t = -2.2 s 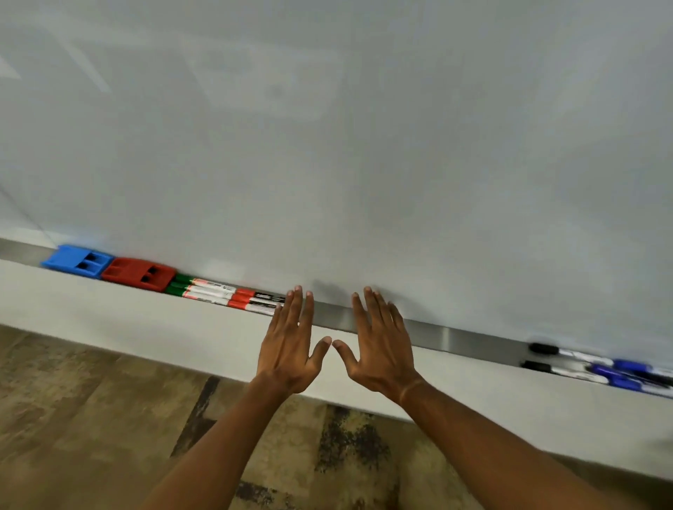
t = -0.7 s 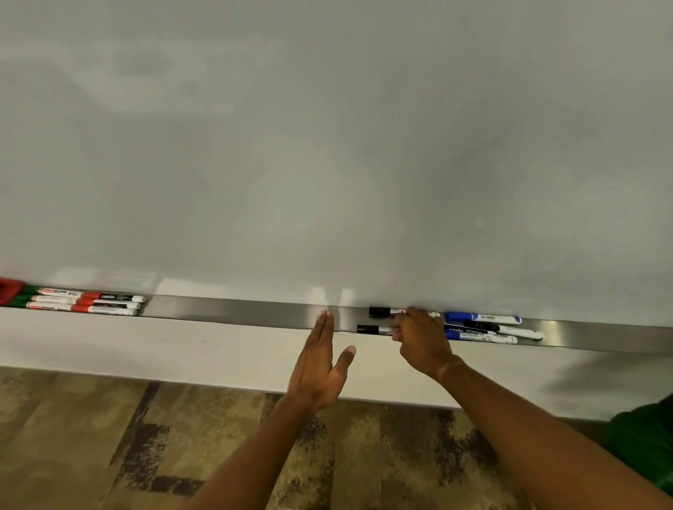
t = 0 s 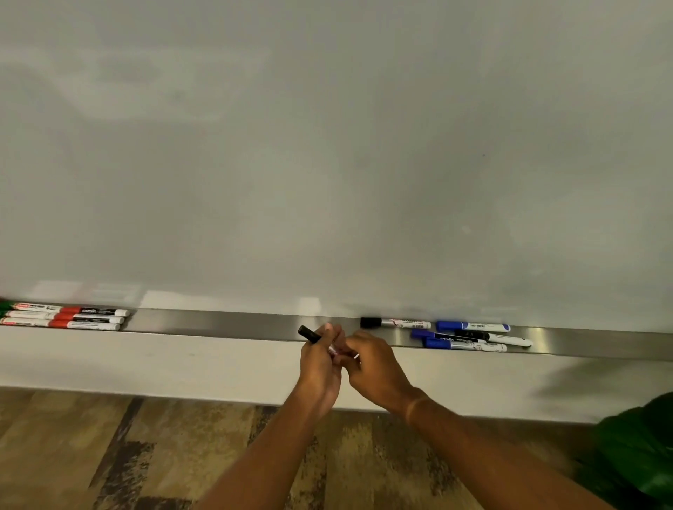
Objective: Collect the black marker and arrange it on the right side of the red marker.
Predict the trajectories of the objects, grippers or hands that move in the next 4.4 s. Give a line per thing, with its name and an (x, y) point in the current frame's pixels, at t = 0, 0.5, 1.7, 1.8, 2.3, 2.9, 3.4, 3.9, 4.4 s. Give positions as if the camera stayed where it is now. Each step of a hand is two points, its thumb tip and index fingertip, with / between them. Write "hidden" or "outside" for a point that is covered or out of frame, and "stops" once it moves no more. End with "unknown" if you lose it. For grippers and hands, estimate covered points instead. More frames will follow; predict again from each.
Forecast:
black-capped white marker: (327, 346) (327, 354) (344, 351) (350, 351) (367, 352) (366, 352) (358, 356) (291, 370) (197, 394)
black-capped white marker: (395, 323) (386, 324) (346, 349) (353, 349) (369, 349) (368, 350) (362, 350) (301, 361) (223, 378)
black-capped white marker: (494, 338) (494, 338) (494, 338) (494, 338) (487, 338) (492, 338) (409, 325) (307, 349) (230, 365)
left hand: (334, 328)/(342, 328) (329, 333)/(333, 327) (342, 322)/(352, 323) (347, 322)/(357, 322) (365, 325)/(370, 322) (364, 326)/(369, 323) (357, 326)/(365, 323) (293, 338)/(299, 331) (209, 359)/(216, 349)
right hand: (338, 356)/(334, 355) (390, 333)/(385, 322) (349, 345)/(339, 340) (362, 344)/(353, 338) (495, 340)/(497, 333) (514, 346)/(508, 337) (425, 340)/(420, 334) (316, 366)/(316, 360) (227, 374)/(226, 371)

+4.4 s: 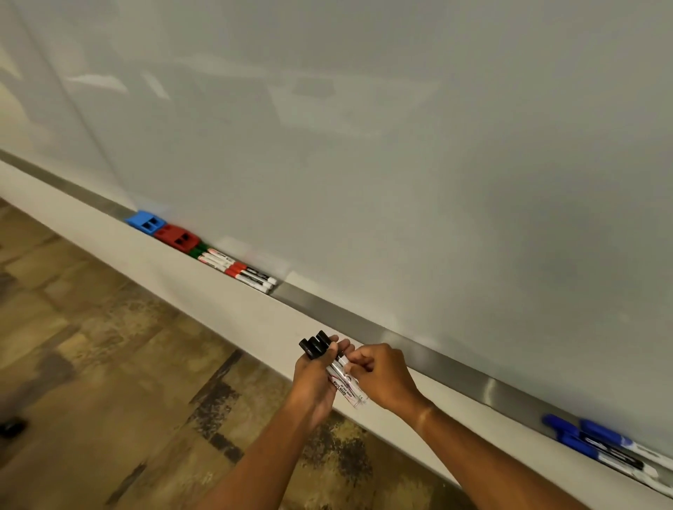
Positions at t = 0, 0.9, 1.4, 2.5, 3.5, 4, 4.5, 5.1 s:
black-capped white marker: (328, 375) (245, 335) (242, 329) (250, 326) (248, 315) (291, 288) (292, 289) (297, 294)
black-capped white marker: (338, 370) (254, 331) (251, 325) (289, 293) (292, 298) stops
black-capped white marker: (343, 361) (287, 298) stops
left hand: (333, 348)/(340, 342) (245, 311)/(251, 308) (241, 306)/(248, 302) (249, 304)/(256, 301) (250, 296)/(258, 295) (246, 305)/(237, 290) (247, 307)/(239, 294) (271, 306)/(258, 272)
right hand: (344, 368)/(344, 365) (291, 302)/(295, 304) (290, 301)/(293, 303) (291, 294)/(291, 295) (243, 319)/(244, 315) (298, 292)/(294, 294) (301, 297)/(294, 296) (281, 313)/(301, 289)

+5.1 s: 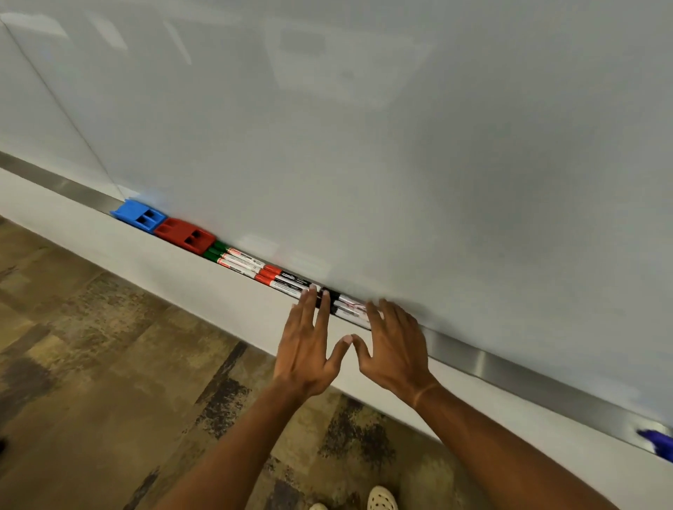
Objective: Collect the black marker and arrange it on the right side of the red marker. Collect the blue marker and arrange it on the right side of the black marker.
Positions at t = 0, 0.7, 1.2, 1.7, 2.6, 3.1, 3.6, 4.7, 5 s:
blue-capped marker with black barrel: hidden outside outside (641, 439) (592, 395) (573, 456) (553, 438) (560, 446) (552, 443)
blue-capped white marker: hidden outside outside outside outside outside outside (643, 481) (628, 470)
left hand: (349, 334)/(323, 289) (540, 436)/(501, 365) outside/(638, 421) outside/(633, 413) (650, 443)/(660, 423) (643, 449)/(667, 450) (653, 459)/(647, 436) (650, 476)/(668, 464) (661, 472)/(645, 442)
right hand: (355, 338)/(371, 306) (537, 427)/(564, 382) outside outside (669, 414)/(661, 405) (657, 427)/(648, 420) outside (655, 457)/(645, 444) outside

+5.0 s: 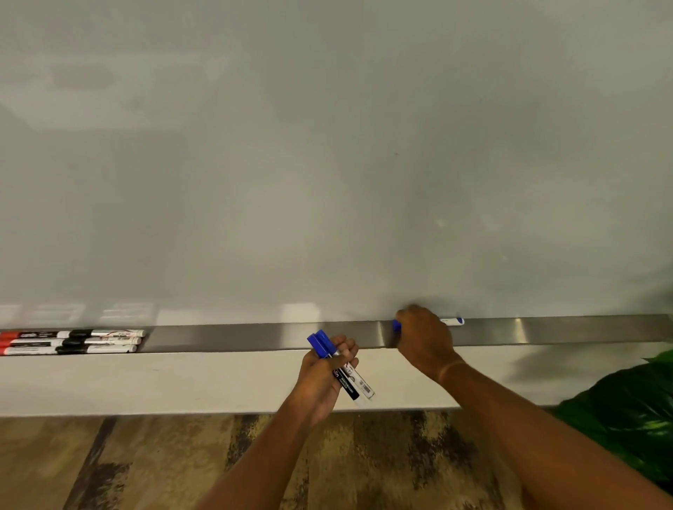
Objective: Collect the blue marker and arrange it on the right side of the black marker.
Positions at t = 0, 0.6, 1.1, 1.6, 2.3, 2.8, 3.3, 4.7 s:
blue-capped marker with black barrel: (333, 369) (330, 372) (312, 380) (233, 392) (116, 392) (91, 400) (90, 395) (83, 390)
blue-capped white marker: (346, 365) (342, 368) (324, 378) (240, 390) (109, 389) (83, 394) (81, 386) (141, 337)
blue-capped white marker with blue end: (433, 322) (389, 327) (329, 370) (243, 379) (90, 382) (99, 351) (97, 349) outside
left hand: (349, 356)/(346, 338) (346, 358)/(343, 340) (327, 366)/(322, 349) (247, 371)/(246, 356) (141, 370)/(144, 356) (118, 379)/(119, 366) (113, 375)/(115, 362) (106, 370)/(110, 353)
right hand: (404, 331)/(401, 329) (381, 329)/(379, 326) (319, 349)/(312, 344) (257, 374)/(250, 371) (146, 380)/(145, 373) (166, 352)/(170, 342) (169, 349)/(176, 342) (167, 344)/(176, 333)

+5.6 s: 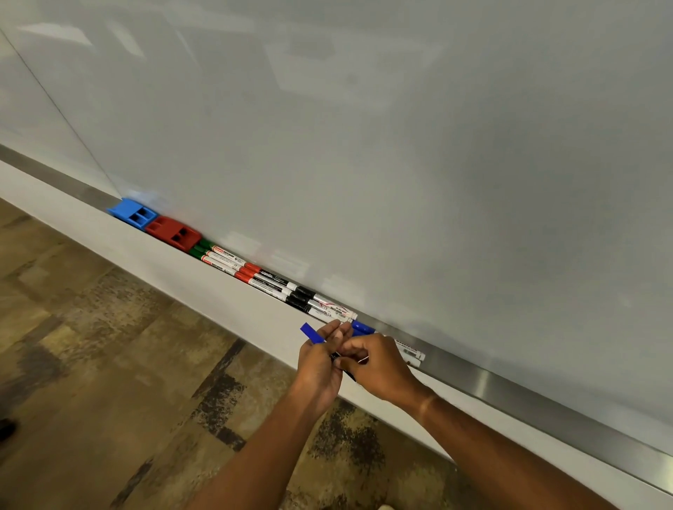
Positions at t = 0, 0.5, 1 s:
blue-capped marker with black barrel: (331, 352) (381, 327) (384, 328)
left hand: (340, 339)/(342, 326) (330, 335)/(310, 304) (327, 338)/(308, 308)
right hand: (336, 360)/(333, 347) (379, 337)/(387, 332) (386, 351)/(392, 332)

